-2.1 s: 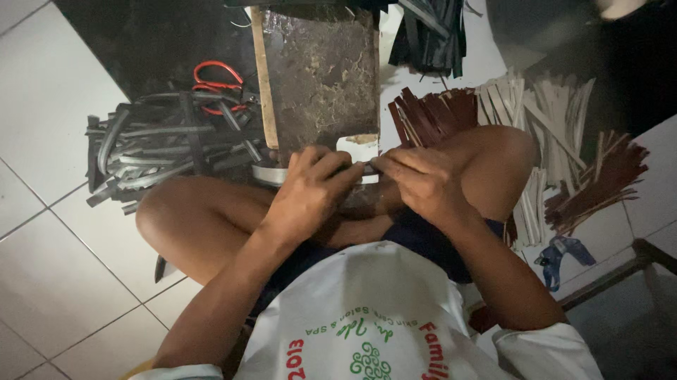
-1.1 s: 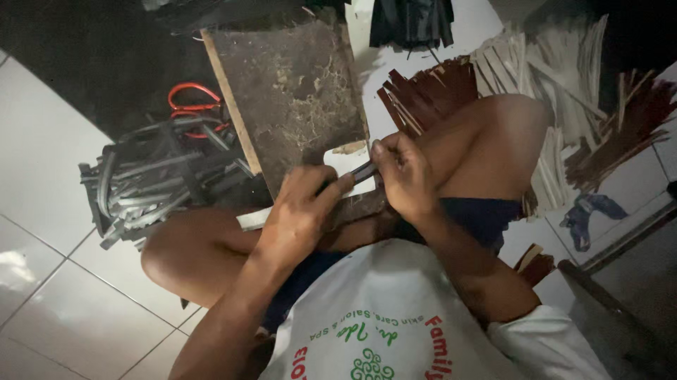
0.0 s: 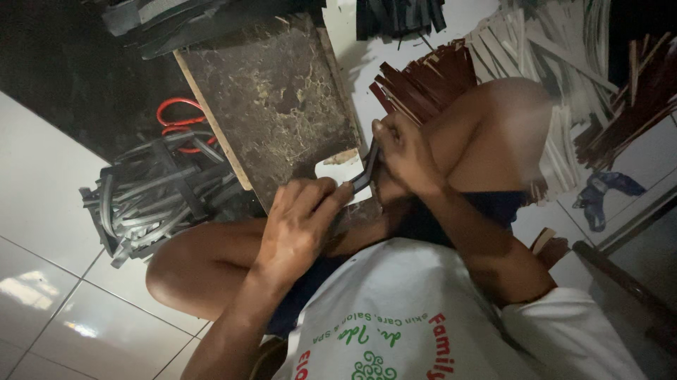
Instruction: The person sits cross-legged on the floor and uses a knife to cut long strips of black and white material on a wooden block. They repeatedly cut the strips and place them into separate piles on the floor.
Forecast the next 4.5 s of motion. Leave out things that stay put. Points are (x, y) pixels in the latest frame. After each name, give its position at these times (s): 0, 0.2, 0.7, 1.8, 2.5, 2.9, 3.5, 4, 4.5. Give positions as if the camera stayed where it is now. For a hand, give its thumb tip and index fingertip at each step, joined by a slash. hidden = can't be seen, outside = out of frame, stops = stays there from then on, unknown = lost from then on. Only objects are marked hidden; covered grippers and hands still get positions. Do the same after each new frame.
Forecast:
black strip: (354, 186) (358, 183) (363, 184) (361, 179) (360, 159) (305, 182) (309, 179) (317, 177) (319, 175)
bundle of cream strips: (571, 53) (571, 53) (571, 53) (571, 53) (571, 53) (571, 53) (572, 38) outside (574, 51)
right hand: (377, 126)/(378, 132) (375, 118)/(378, 123) (375, 111)/(379, 118) (364, 90)/(375, 97) (429, 69)/(430, 64) (535, 90)/(612, 34) (548, 74)/(582, 48) outside (567, 58)/(579, 50)

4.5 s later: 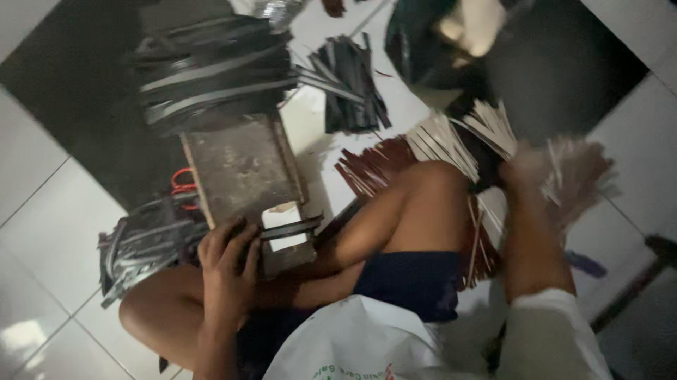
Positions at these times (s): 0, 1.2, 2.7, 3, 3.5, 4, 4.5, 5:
black strip: (277, 232) (271, 209) (279, 214) (280, 223) hidden hidden hidden hidden
bundle of cream strips: (510, 150) (223, 142) (227, 167) stops
cream strip: hidden hidden (267, 207) (295, 214) (289, 221) (291, 225) (297, 229) (295, 231)
left hand: (256, 246)/(253, 228) (241, 221)/(234, 213) (234, 239)/(235, 229) (237, 239)/(240, 226) (235, 240)/(242, 227) (247, 241)/(244, 226) (244, 245)/(240, 234) (261, 269)/(251, 244)
right hand: (509, 155)/(518, 149) (261, 170)/(239, 134) (267, 210)/(255, 199) (276, 222)/(274, 210) (268, 227)/(271, 220) (264, 231)/(269, 222) (278, 234)/(290, 222) (274, 236)/(287, 224)

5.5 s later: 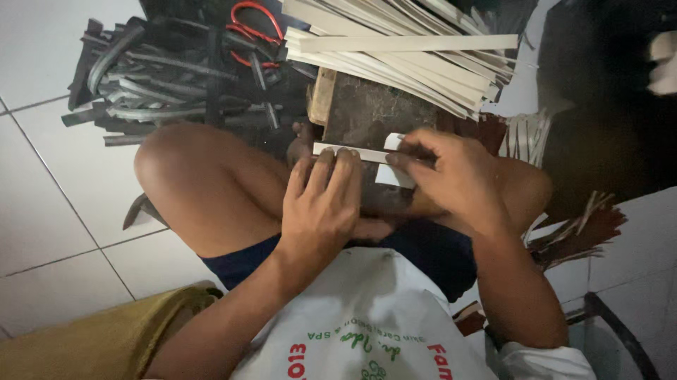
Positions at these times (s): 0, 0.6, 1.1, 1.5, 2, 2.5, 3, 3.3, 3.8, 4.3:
cream strip: (397, 159) (394, 159) (394, 159) (393, 160) (386, 159) (361, 146) (363, 150) (364, 151) (364, 152) (353, 150)
left hand: (360, 196)/(350, 153) (366, 192)/(362, 154) (359, 197)/(357, 153) (380, 207)/(370, 156) (364, 176)/(365, 150) (288, 127)/(284, 96) (342, 173)/(351, 146) (358, 188)/(359, 149) (384, 201)/(377, 157) (373, 186)/(377, 151)
right hand: (391, 160)/(403, 143) (400, 157)/(405, 149) (402, 156)/(403, 153) (399, 158)/(407, 151) (394, 155)/(406, 147) (370, 147)/(381, 138) (377, 155)/(385, 142) (403, 160)/(410, 151) stops

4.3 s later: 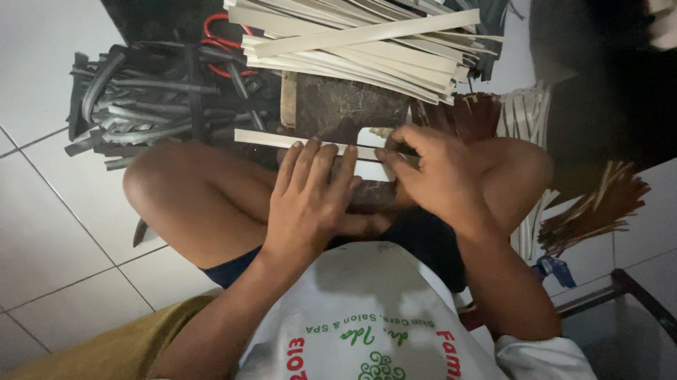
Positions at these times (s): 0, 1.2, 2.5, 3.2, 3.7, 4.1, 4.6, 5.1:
cream strip: (330, 148) (317, 149) (325, 140) (410, 168) (432, 183) (438, 184) (448, 154) (494, 123)
left hand: (353, 182)/(351, 147) (392, 212)/(382, 157) (262, 141)/(238, 112) (363, 209)/(359, 193) (365, 230)/(362, 236) (368, 235)/(375, 230) (386, 229)/(388, 220) (366, 217)/(375, 202)
right hand: (381, 153)/(390, 142) (414, 158)/(410, 152) (406, 149)/(410, 149) (377, 198)/(374, 191) (505, 180)/(497, 175) (575, 161)/(563, 162) (451, 189)/(446, 177) (493, 160)/(495, 147)

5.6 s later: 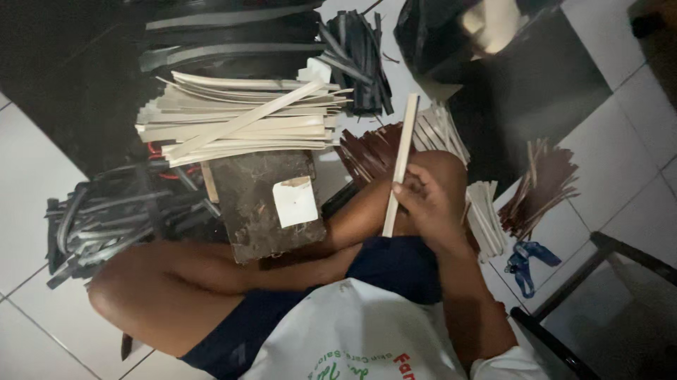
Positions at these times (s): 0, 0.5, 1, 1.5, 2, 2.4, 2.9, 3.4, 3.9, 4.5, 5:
cream strip: (401, 165) (516, 40) (607, 9) (651, 93) (453, 26) (412, 43) stops
black plastic bag with scraps: (468, 37) (468, 37) (499, 28) (590, 86) (579, 91) stops
black strip: hidden hidden hidden hidden hidden hidden hidden hidden (202, 14) (201, 15) (258, 191)
left hand: (230, 311)/(232, 283) (188, 255)/(185, 236) (168, 254)/(162, 237) (141, 263)/(135, 247) (104, 266)/(98, 251) (98, 234)/(91, 224) unknown
right hand: (396, 189)/(398, 171) (504, 65)/(517, 54) outside (660, 28)/(658, 20) (469, 34)/(469, 42) (406, 176)/(403, 168) unknown

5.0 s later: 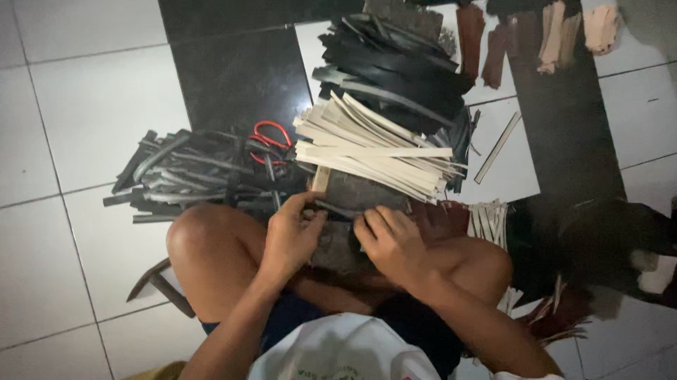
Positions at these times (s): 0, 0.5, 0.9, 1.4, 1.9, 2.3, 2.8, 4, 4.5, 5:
cream strip: (385, 152) (395, 154) (382, 227) (382, 221) (383, 223) (385, 225) (385, 226) (382, 230) (378, 227) (351, 223)
left hand: (326, 209)/(321, 191) (320, 207)/(320, 191) (320, 206)/(321, 198) (318, 207)/(323, 197) (322, 205)/(320, 197) (321, 205)/(319, 197) (324, 221)/(336, 208) (365, 259)/(363, 219) (353, 247)/(360, 217) (339, 246)/(343, 219)
right hand: (369, 228)/(362, 213) (352, 155)/(348, 145) (361, 220)/(359, 210) (360, 217)/(358, 215) (357, 216)/(355, 216) (364, 219)/(372, 218) (364, 219)/(377, 218) (387, 228)/(399, 227) (385, 228)/(404, 220) (362, 224)/(371, 215)

